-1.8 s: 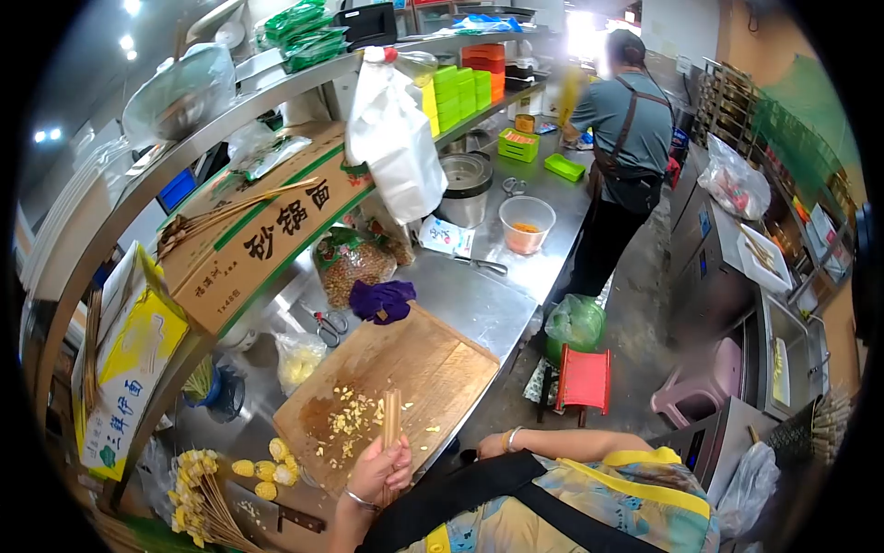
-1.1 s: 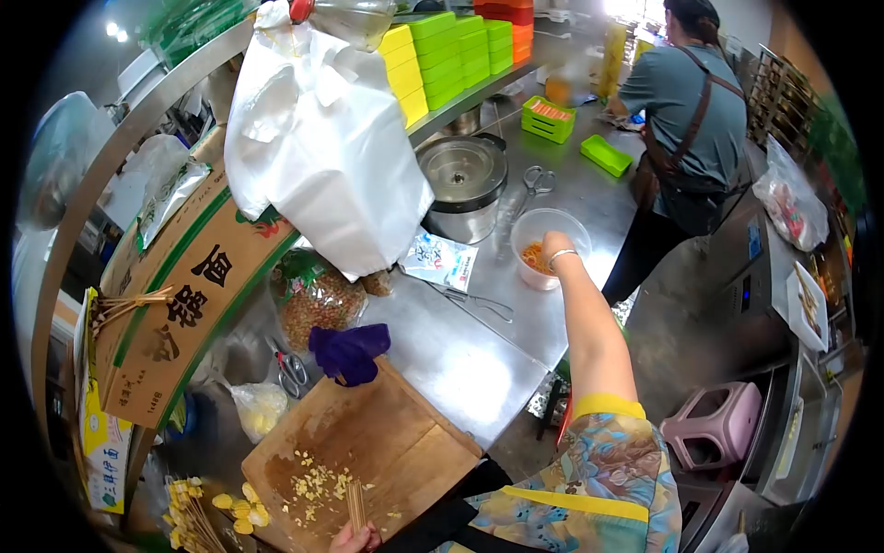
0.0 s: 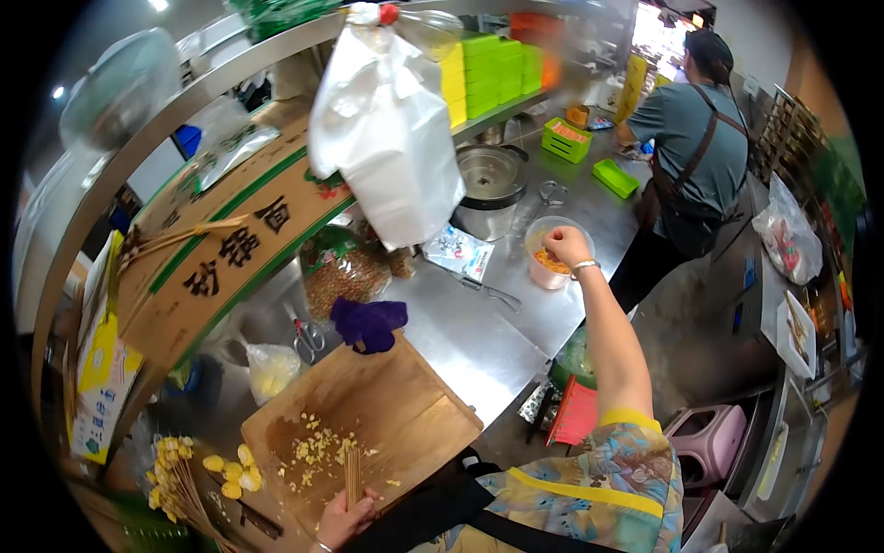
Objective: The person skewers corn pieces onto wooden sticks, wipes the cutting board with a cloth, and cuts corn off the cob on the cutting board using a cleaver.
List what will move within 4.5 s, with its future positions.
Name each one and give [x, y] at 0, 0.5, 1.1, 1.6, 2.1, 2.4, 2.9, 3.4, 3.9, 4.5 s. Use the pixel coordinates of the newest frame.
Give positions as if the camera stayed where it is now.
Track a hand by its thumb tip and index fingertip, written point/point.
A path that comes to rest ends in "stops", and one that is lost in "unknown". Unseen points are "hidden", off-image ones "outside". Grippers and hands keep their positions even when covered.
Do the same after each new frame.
bundle of wooden skewers: [352, 484] [291, 515] [288, 536] outside [309, 546] [287, 543] [273, 548] outside outside [274, 536]
thin rubber band: hidden [316, 510] [323, 535] [320, 533] [317, 530] [313, 526] [291, 538] [324, 521] hidden hidden
left hand: [371, 500]/[373, 497] [325, 515]/[321, 506] [325, 537]/[323, 533] [324, 523]/[314, 517] [334, 545]/[318, 523] [311, 538]/[299, 521] [300, 541]/[295, 534] [314, 550]/[302, 532] [337, 529]/[338, 515] [329, 526]/[325, 524]
right hand: [546, 240]/[547, 244] [319, 511]/[323, 510] [327, 539]/[335, 537] [315, 540]/[290, 521] [330, 545]/[324, 530] [338, 525]/[342, 541] [328, 543]/[305, 535] [364, 494]/[344, 507] outside/[311, 545] [362, 521]/[352, 507]

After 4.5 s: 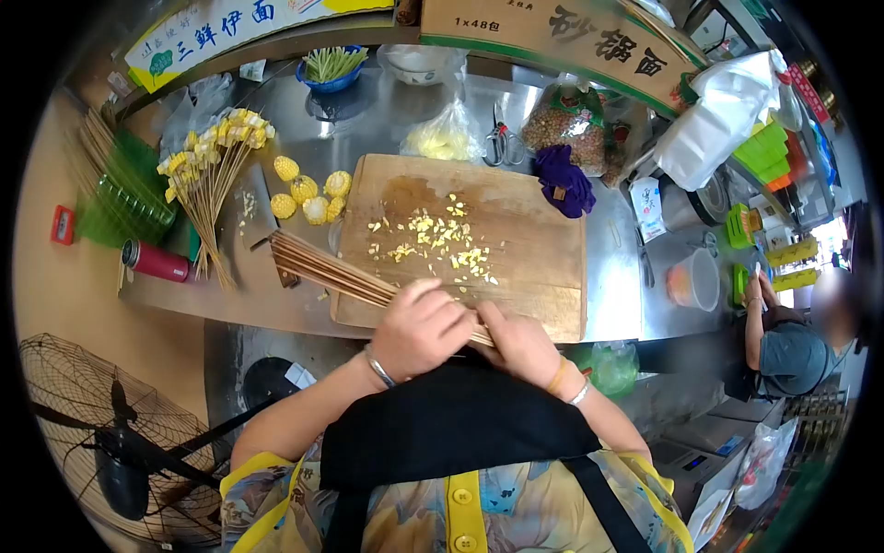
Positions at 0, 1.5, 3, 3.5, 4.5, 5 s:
bundle of wooden skewers: [376, 289] [545, 247] stops
left hand: [463, 323]/[465, 317] [405, 321]/[406, 316] [415, 288]/[419, 290] [410, 298]/[406, 291] [310, 267]/[315, 268] [350, 280]/[357, 279]
right hand: [475, 339]/[485, 318] [454, 264]/[457, 255] [422, 296]/[426, 289] [420, 293]/[421, 287] [384, 219]/[388, 215] [364, 280]/[362, 277]

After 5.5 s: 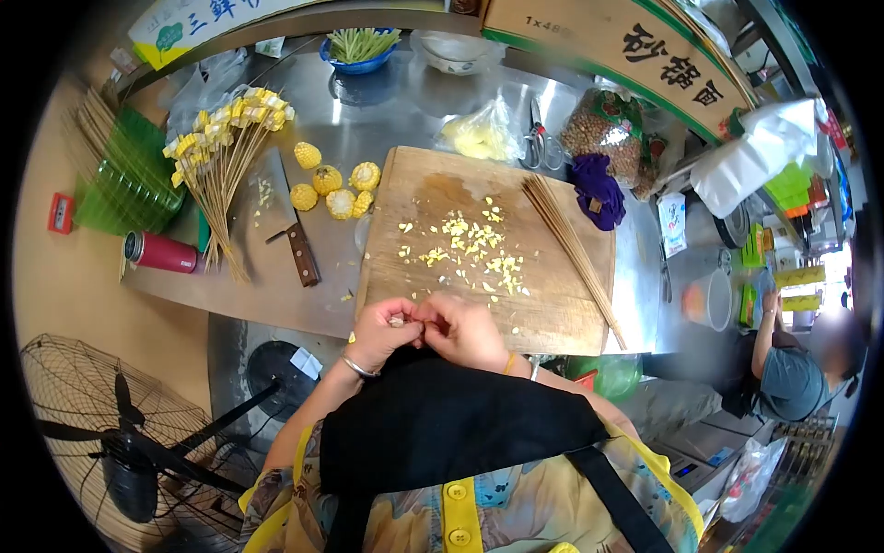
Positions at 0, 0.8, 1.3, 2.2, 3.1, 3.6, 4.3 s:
cleaver with wooden handle: [279, 210] [279, 210] [278, 210] [276, 209] [477, 207] [436, 309] [474, 244]
pile of corn kernels: [470, 242] [470, 242] [470, 242] [470, 242] [470, 242] [470, 242] [494, 228]
left hand: [424, 326]/[423, 320] [499, 335]/[501, 341] [591, 431]/[608, 424] [318, 266]/[297, 253] [423, 333]/[424, 298] [343, 295]/[345, 289] [356, 302]/[358, 297]
right hand: [427, 326]/[424, 317] [517, 312]/[489, 310] [636, 439]/[634, 435] [541, 389]/[525, 367] [440, 278]/[425, 277] [479, 337]/[489, 332] [487, 285]/[486, 289]

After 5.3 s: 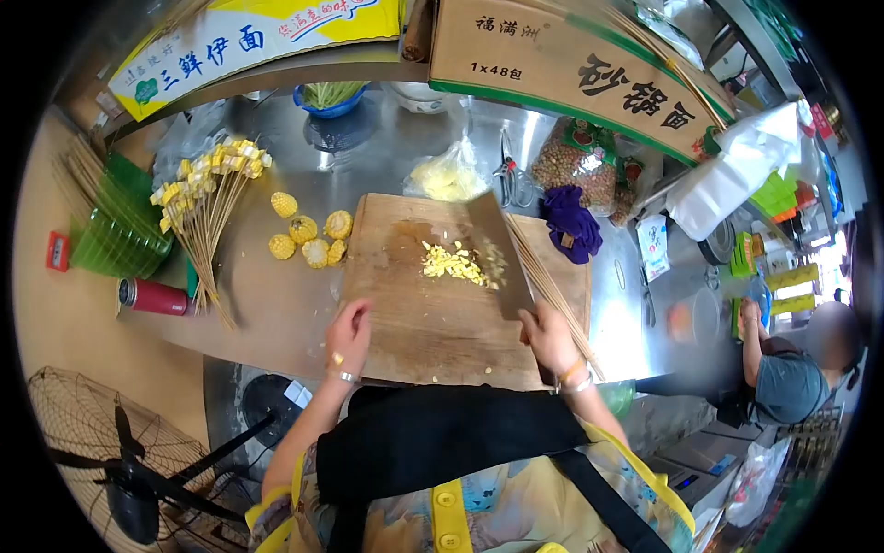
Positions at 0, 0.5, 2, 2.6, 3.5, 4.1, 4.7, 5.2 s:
cleaver with wooden handle: [503, 263] [472, 275] [439, 306] [408, 316] [445, 284] [418, 314] [414, 293] [437, 310]
small corn cob wedge: [336, 252] [336, 252] [405, 308] [401, 311] [413, 308] [410, 308] [416, 311] [423, 318]
left hand: [366, 316]/[368, 305] [425, 263]/[441, 247] [403, 312]/[399, 299] [399, 310]/[393, 300] [406, 306]/[403, 297] [413, 320]/[410, 304] [413, 317]/[414, 306] [424, 326]/[419, 314]
right hand: [521, 312]/[528, 319] [492, 337]/[493, 326] [468, 361]/[475, 357] [456, 367]/[460, 356] [462, 336]/[472, 333] [464, 368]/[466, 359] [451, 340]/[454, 332] [475, 364]/[477, 354]

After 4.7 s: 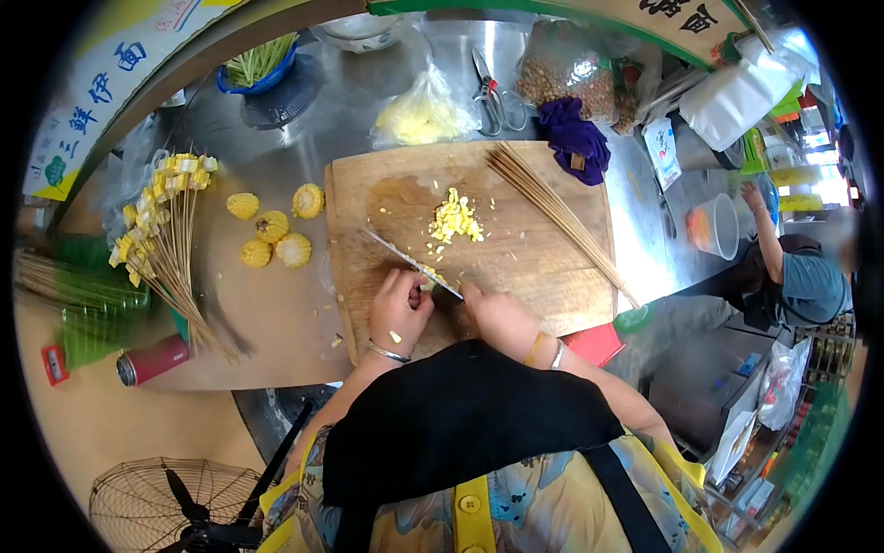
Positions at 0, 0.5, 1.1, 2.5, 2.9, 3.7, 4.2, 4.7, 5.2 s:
cleaver with wooden handle: [417, 265] [449, 282] [445, 252] [476, 240] [530, 227] [433, 282] [416, 275] [413, 244] [429, 285]
small corn cob wedge: [424, 283] [434, 289] [314, 287] hidden [299, 294] stops
round corn cob piece: [308, 200] [308, 200] [308, 200] [309, 201] [303, 190] [423, 275] [416, 274] stops
left hand: [424, 293]/[421, 281] [439, 301]/[430, 289] [323, 296]/[313, 293] [297, 224]/[292, 204] [309, 206]/[293, 174] [421, 297]/[416, 274] [422, 291]/[411, 268] stops
right hand: [474, 310]/[474, 299] [508, 335]/[507, 323] [487, 304]/[491, 301] [515, 309]/[522, 311] [552, 301]/[554, 298] [496, 328]/[496, 316] [484, 316]/[480, 306] [460, 287]/[460, 273] [498, 337]/[492, 322]

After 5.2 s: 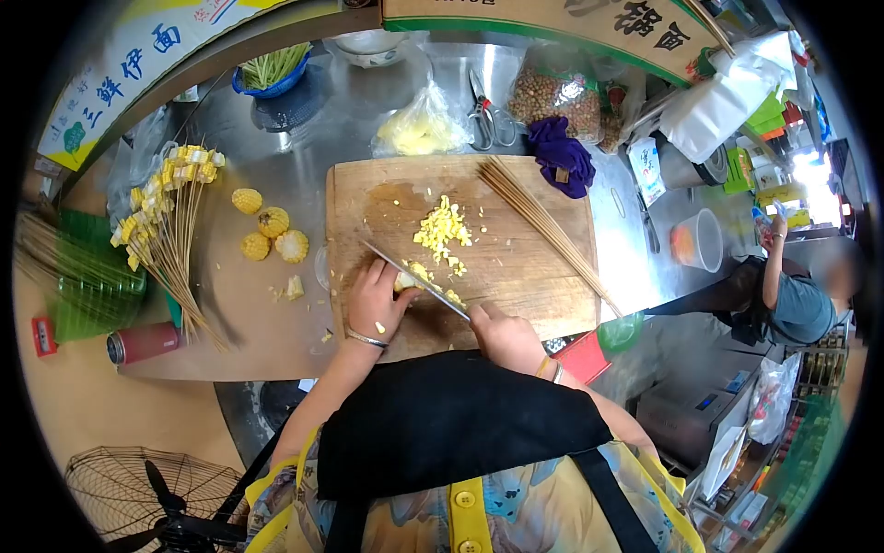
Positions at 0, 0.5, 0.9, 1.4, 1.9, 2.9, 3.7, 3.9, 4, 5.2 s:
cleaver with wooden handle: [418, 281] [395, 259] [414, 274] [380, 258] [409, 273] [412, 293] [400, 297] [398, 295] [384, 279] [433, 266]
round corn cob piece: [407, 279] [407, 279] [405, 285] [401, 281] [400, 286] [400, 296] [396, 299] [394, 299] [395, 298] [285, 301]
round corn cob piece: [291, 246] [291, 246] [291, 246] [291, 246] [291, 246] [291, 246] [291, 246] [291, 246] [291, 246] [382, 282]
left hand: [413, 290]/[400, 262] [417, 288]/[402, 271] [409, 289]/[397, 272] [407, 285]/[395, 270] [410, 298]/[396, 275] [409, 305]/[393, 290] [409, 306]/[391, 283] [410, 306]/[389, 278] [409, 303]/[389, 276] [394, 298]/[375, 270]
right hand: [483, 333]/[478, 318] [452, 301]/[448, 289] [471, 320]/[471, 311] [437, 293]/[434, 285] [469, 319]/[468, 308] [469, 333]/[466, 319] [469, 341]/[465, 328] [467, 340]/[461, 328] [449, 325]/[444, 314] [472, 318]/[477, 313]

